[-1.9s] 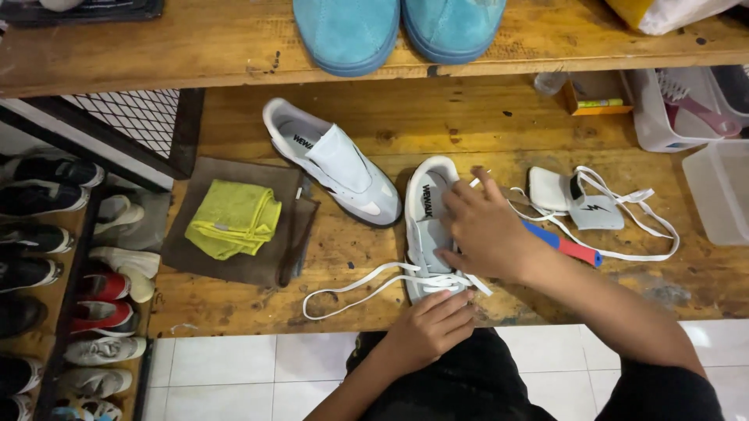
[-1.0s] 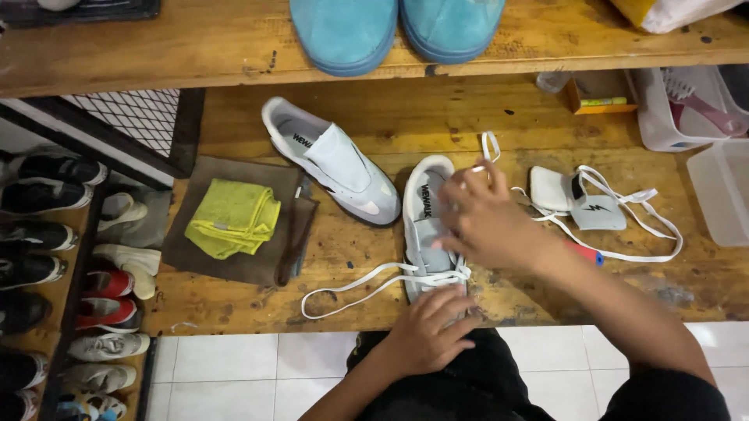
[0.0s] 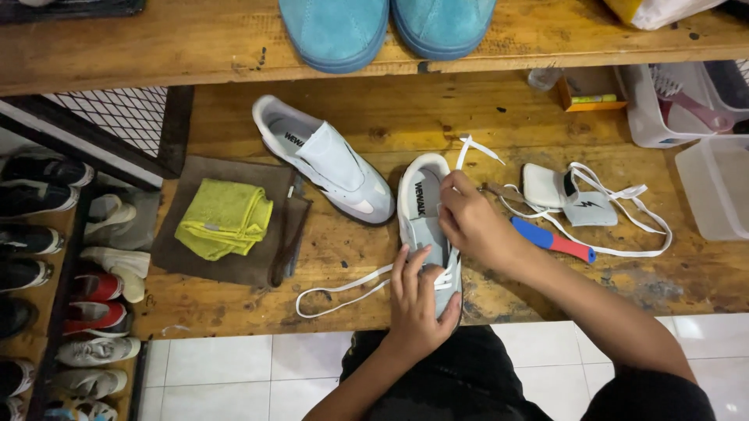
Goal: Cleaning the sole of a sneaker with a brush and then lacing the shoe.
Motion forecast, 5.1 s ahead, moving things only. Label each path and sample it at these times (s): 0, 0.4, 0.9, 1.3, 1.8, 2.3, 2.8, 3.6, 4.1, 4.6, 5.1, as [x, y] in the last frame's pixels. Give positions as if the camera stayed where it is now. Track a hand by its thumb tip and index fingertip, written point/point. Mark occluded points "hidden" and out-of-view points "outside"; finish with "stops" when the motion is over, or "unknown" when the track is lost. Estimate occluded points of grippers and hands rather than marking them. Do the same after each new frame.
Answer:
white shoelace: [445, 274] [434, 275] [419, 277] [417, 275] [421, 257] [430, 241] [423, 274] [432, 238] [428, 240] [428, 253] [434, 201]
left hand: [459, 293]/[443, 269] [454, 291]/[425, 266] [453, 297]/[406, 274] [454, 294]/[409, 271] [449, 297]/[416, 267] [449, 297]/[413, 268] [448, 294]/[407, 267] [452, 295]/[409, 273] [452, 296]/[405, 260] [449, 298]/[406, 251] [426, 268]/[424, 235]
right hand: [445, 215]/[442, 212] [438, 210]/[437, 201] [429, 245]/[431, 235] [427, 265]/[425, 262] [457, 229]/[445, 214] [500, 188]/[489, 157] [423, 255]/[424, 255] [513, 137]/[502, 133] [441, 238]/[436, 224] [428, 209]/[421, 203] [428, 237]/[435, 233]

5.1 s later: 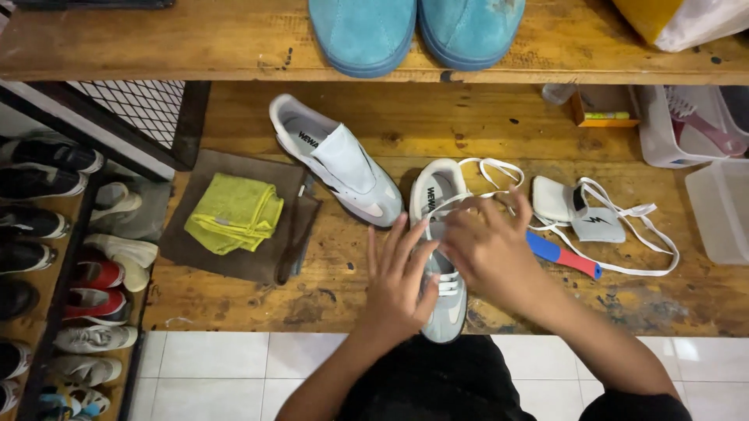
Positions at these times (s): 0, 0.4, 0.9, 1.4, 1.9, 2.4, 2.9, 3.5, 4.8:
white shoelace: [451, 210] [442, 242] [440, 249] [445, 248] [447, 248] [447, 246] [460, 253] [449, 257] [447, 276]
left hand: [438, 276]/[438, 243] [432, 256]/[422, 255] [437, 268]/[431, 266] [441, 261]/[443, 261] [440, 272]/[442, 261] [436, 280]/[433, 271] [434, 290]/[434, 259] [330, 278]/[331, 242] [265, 291]/[264, 279]
right hand: [442, 245]/[449, 242] [446, 262]/[459, 261] [449, 273]/[453, 268] [447, 266]/[446, 262] [440, 267]/[437, 259] [441, 274]/[437, 268] [457, 269]/[454, 271] [551, 263]/[535, 265] [723, 312]/[718, 336]

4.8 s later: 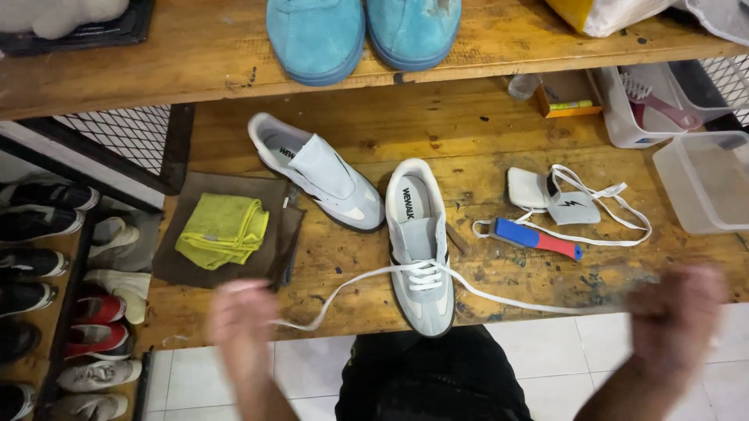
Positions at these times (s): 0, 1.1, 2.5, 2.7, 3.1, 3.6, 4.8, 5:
left hand: [253, 301]/[251, 290] [395, 264]/[398, 271] [434, 335]/[424, 315] [447, 348]/[454, 300] [457, 332]/[462, 292] [452, 332]/[460, 297] [456, 338]/[459, 297] [457, 339]/[460, 297]
right hand: [686, 282]/[684, 305] [453, 259]/[450, 259] [434, 257]/[429, 245] [441, 249]/[431, 250] [430, 251]/[427, 250] [426, 254]/[421, 258] [424, 252]/[436, 235] [432, 242]/[442, 241]

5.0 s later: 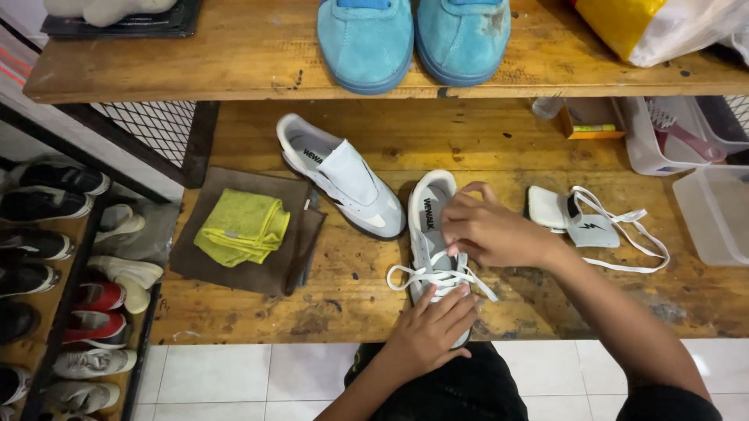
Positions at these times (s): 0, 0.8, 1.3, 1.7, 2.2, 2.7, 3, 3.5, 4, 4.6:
white shoelace: [442, 276] [446, 273] [447, 272] [452, 252] [452, 255] [446, 277] [443, 279] [445, 282] [441, 272] [447, 277]
left hand: [469, 351]/[475, 309] [466, 351]/[475, 309] [468, 350]/[476, 309] [469, 351]/[477, 309] [468, 350]/[478, 308] [437, 302]/[438, 288] [426, 270]/[431, 264] [429, 274]/[421, 277] [468, 318]/[424, 255] [438, 268]/[443, 249]
right hand: [452, 252]/[462, 251] [443, 237]/[453, 227] [449, 243]/[458, 237] [474, 169]/[487, 172] [474, 173]/[476, 161] [447, 259]/[438, 252] [442, 259]/[433, 251] [439, 265]/[429, 260] [444, 226]/[449, 226] [445, 240]/[452, 237]

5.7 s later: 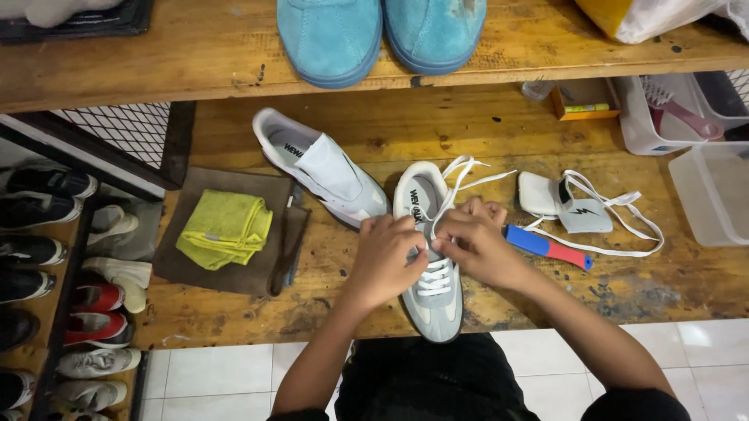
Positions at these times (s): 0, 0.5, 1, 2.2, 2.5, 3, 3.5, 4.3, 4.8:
white shoelace: [434, 251] [429, 246] [428, 246] [434, 269] [433, 268] [432, 269] [432, 270] [433, 273] [431, 277]
left hand: [423, 255]/[418, 256] [441, 255]/[428, 252] [439, 258]/[438, 256] [185, 309]/[216, 303] [404, 263]/[402, 268] [412, 262]/[407, 257] [405, 260]/[403, 257] [411, 262]/[404, 261] [417, 258]/[409, 259]
right hand: [438, 245]/[442, 249] [430, 251]/[418, 243] [438, 257]/[431, 260] [694, 257]/[702, 254] [478, 262]/[474, 265] [460, 255]/[460, 266] [452, 256]/[455, 266] [448, 244]/[458, 233] [449, 246]/[442, 240]

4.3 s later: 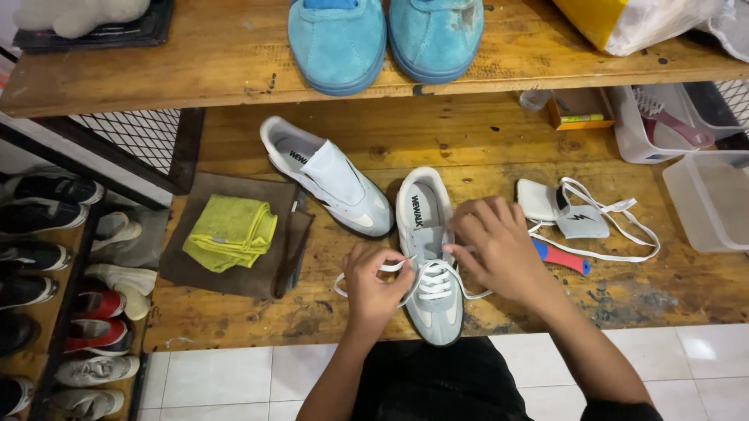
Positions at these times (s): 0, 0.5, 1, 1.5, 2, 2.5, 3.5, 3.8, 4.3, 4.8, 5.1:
white shoelace: [433, 276] [431, 281] [432, 275] [424, 277] [434, 261] [431, 274] [432, 262] [434, 260] [433, 250] [434, 260] [432, 259]
left hand: [412, 266]/[405, 264] [417, 262]/[409, 263] [445, 303]/[432, 288] [464, 333]/[467, 322] stops
right hand: [448, 248]/[457, 237] [449, 251]/[442, 246] [444, 240]/[433, 238] [430, 253]/[427, 262] [490, 156]/[478, 157] [420, 241]/[428, 229] [452, 226]/[458, 225] [485, 148]/[466, 160] [454, 167]/[456, 157] [450, 215]/[439, 219] [448, 212]/[421, 208]

